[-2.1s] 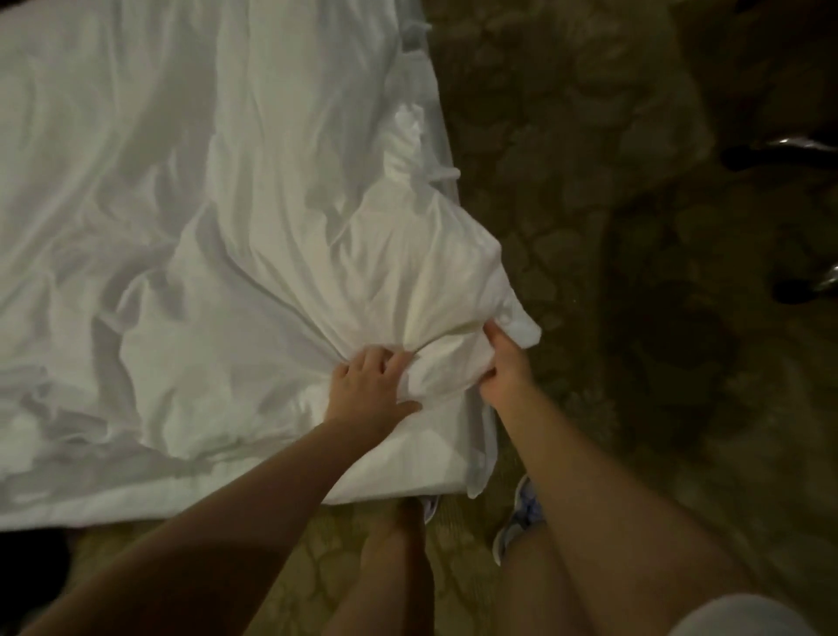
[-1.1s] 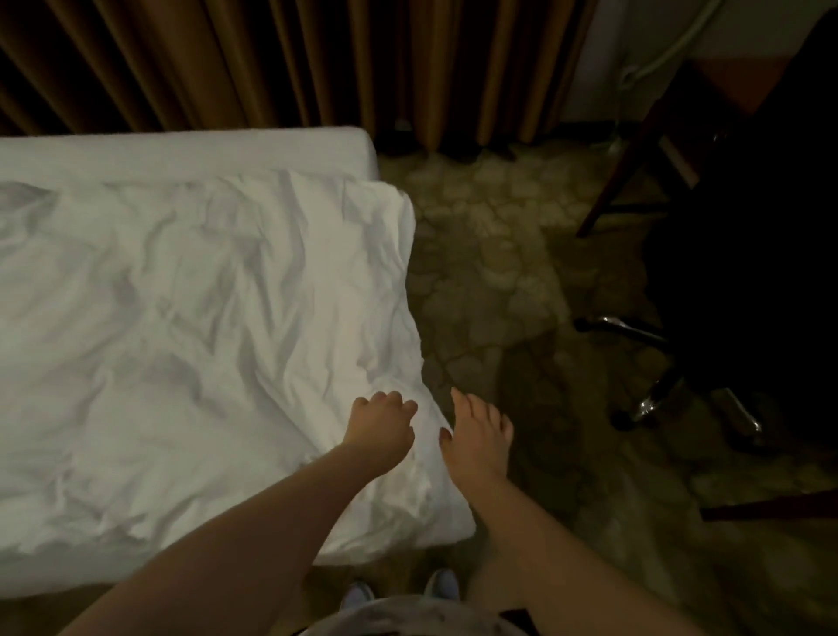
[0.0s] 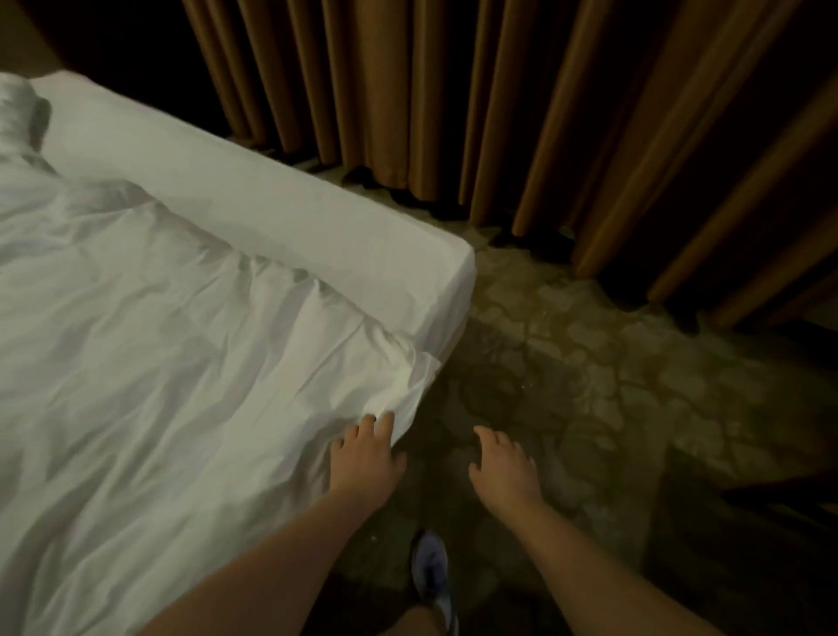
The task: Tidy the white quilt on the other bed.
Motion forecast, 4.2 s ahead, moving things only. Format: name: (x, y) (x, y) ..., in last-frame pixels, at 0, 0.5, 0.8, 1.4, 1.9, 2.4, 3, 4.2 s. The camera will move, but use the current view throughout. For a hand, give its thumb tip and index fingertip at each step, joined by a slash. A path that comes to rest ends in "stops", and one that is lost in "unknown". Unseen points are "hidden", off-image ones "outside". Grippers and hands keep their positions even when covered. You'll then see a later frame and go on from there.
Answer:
white quilt: (144, 374) (144, 374) (93, 430) outside outside outside (14, 261) (9, 242)
left hand: (407, 442)/(391, 404) (416, 396)/(392, 367) (421, 370)/(384, 355) (254, 140)/(265, 141) (190, 86)/(216, 84) (251, 119)/(268, 108) (311, 152)/(320, 156) (298, 144)/(304, 144)
right hand: (472, 456)/(477, 417) (421, 371)/(412, 344) (397, 344)/(397, 347) (297, 255)/(303, 232) (322, 168)/(318, 187) (301, 138)/(311, 159) outside/(259, 7) (339, 192)/(347, 206)

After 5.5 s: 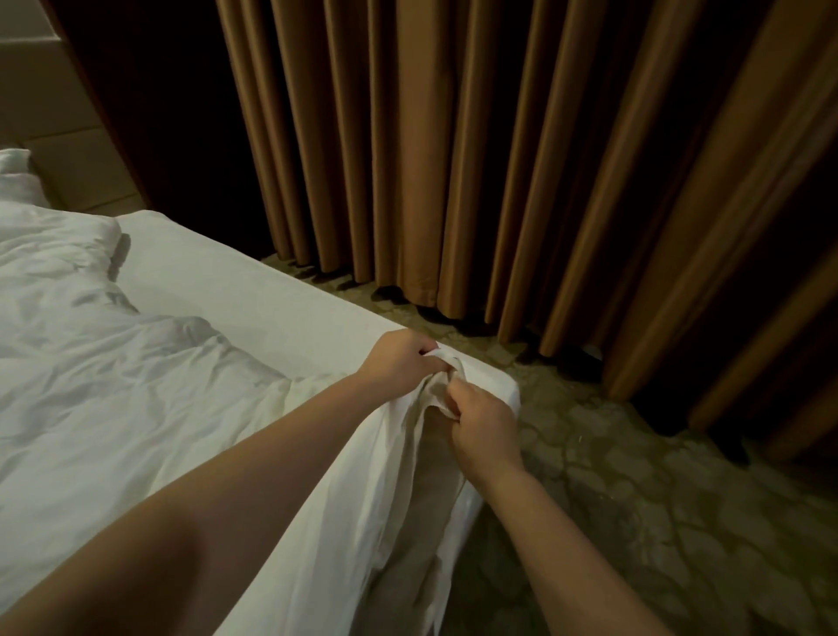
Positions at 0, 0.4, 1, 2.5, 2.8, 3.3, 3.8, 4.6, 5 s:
white quilt: (118, 400) (122, 397) (108, 403) (134, 615) (132, 627) (165, 615) (167, 575) (170, 504) (158, 534)
left hand: (444, 356)/(429, 371) (430, 350)/(414, 366) (431, 364)/(416, 371) (481, 478)/(458, 509) (441, 575)/(452, 542) (505, 479)/(488, 431) (507, 427)/(481, 435) (470, 367)/(459, 395) (447, 360)/(445, 398)
right hand: (441, 391)/(438, 413) (453, 398)/(454, 418) (430, 392)/(435, 367) (528, 413)/(501, 422) (529, 420)/(514, 421) (519, 414)/(509, 428) (526, 403)/(505, 396) (491, 472)/(477, 463) (509, 561)/(492, 562)

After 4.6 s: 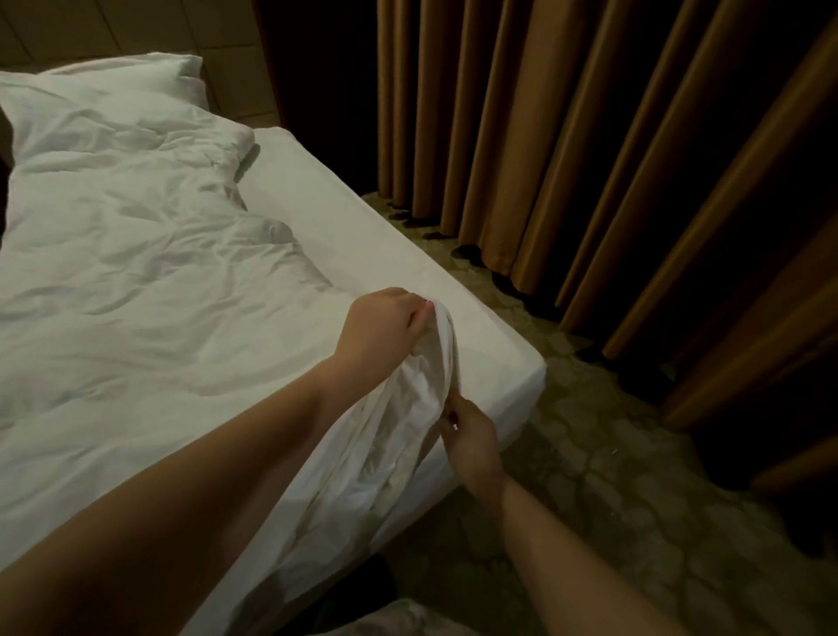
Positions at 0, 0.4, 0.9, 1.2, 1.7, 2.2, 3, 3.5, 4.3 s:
white quilt: (157, 315) (140, 327) (138, 345) (147, 344) (125, 327) (134, 313) (131, 290) (138, 289) (170, 291)
left hand: (424, 295)/(413, 320) (401, 280)/(388, 313) (415, 324)/(401, 353) (390, 307)/(372, 349) (384, 298)/(366, 325) (376, 301)/(346, 338) (371, 291)/(356, 322) (366, 287)/(355, 310) (374, 294)/(369, 312)
right hand: (438, 407)/(433, 397) (425, 484)/(414, 481) (421, 502)/(429, 509) (431, 496)/(444, 505) (380, 495)/(389, 494) (407, 432)/(445, 429) (411, 377)/(440, 357) (433, 377)/(428, 384) (438, 434)/(435, 439)

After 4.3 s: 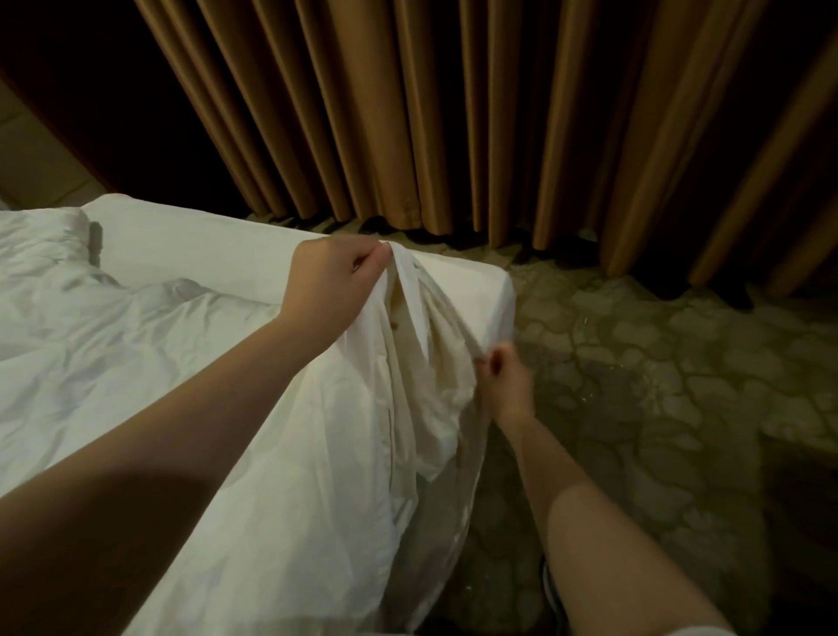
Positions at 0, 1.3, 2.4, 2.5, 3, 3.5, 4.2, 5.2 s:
white quilt: (144, 361) (205, 455) (221, 469) (221, 470) (231, 464) (227, 458) (207, 455) (131, 400)
left hand: (379, 235)/(378, 262) (338, 222)/(344, 255) (350, 231)/(342, 270) (345, 230)/(340, 273) (357, 233)/(356, 267) (358, 235)/(358, 267) (323, 225)/(325, 261) (383, 257)/(374, 292)
right hand: (480, 359)/(479, 365) (463, 427)/(473, 440) (455, 423)/(445, 423) (453, 416)/(442, 419) (492, 412)/(494, 417) (461, 478)/(464, 489) (457, 456)/(456, 457) (400, 330)/(415, 318)

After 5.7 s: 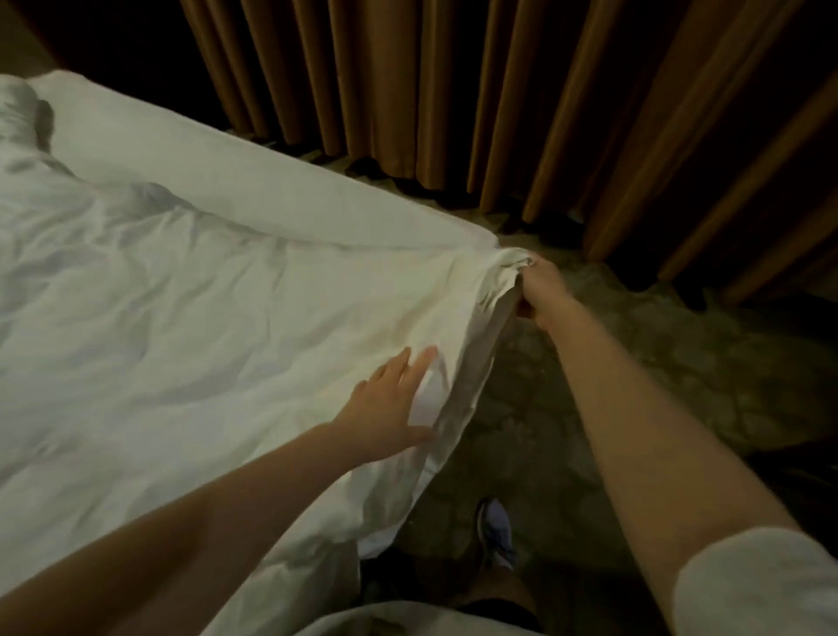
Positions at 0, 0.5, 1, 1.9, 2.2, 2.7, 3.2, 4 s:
white quilt: (183, 348) (101, 396) (125, 457) (24, 371) outside (213, 375) (120, 411) (79, 447)
left hand: (439, 429)/(429, 342) (462, 359)/(363, 311) (360, 413)/(325, 386) (212, 380)/(204, 360) (166, 292)/(163, 252) (407, 447)/(393, 435) (339, 463)/(247, 520) (212, 582)/(214, 556)
right hand: (513, 260)/(500, 255) (405, 177)/(377, 177) (475, 97)/(469, 80) (479, 138)/(458, 145) (471, 117)/(458, 121) (401, 431)/(379, 460) (332, 393)/(323, 410) (260, 517)/(275, 529)

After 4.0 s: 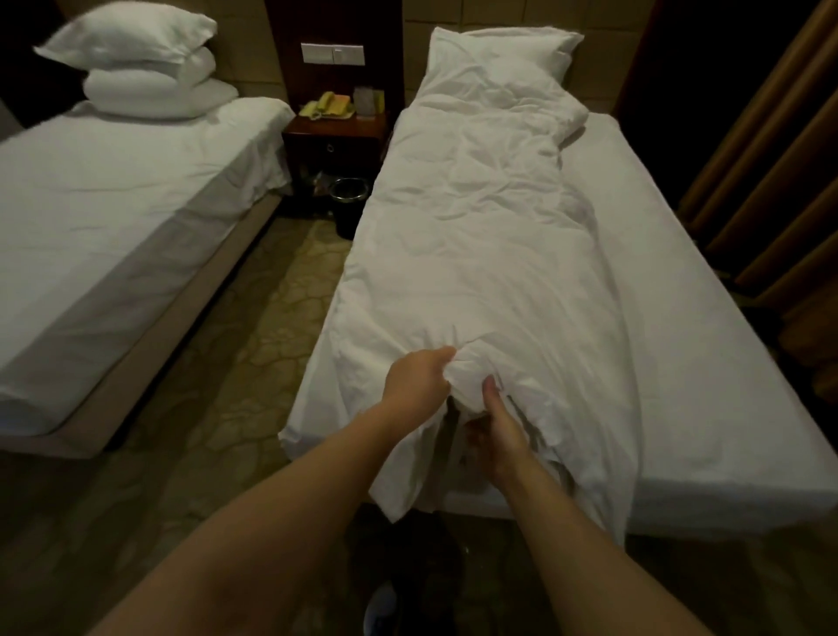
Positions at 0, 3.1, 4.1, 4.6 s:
white quilt: (484, 262) (432, 374) (394, 287) (339, 241)
left hand: (453, 360)/(459, 356) (377, 497)/(381, 495) (275, 371)/(292, 384) (265, 327)/(272, 333)
right hand: (491, 365)/(470, 390) (402, 469)/(390, 478) (298, 353)/(295, 375) (272, 332)/(263, 339)

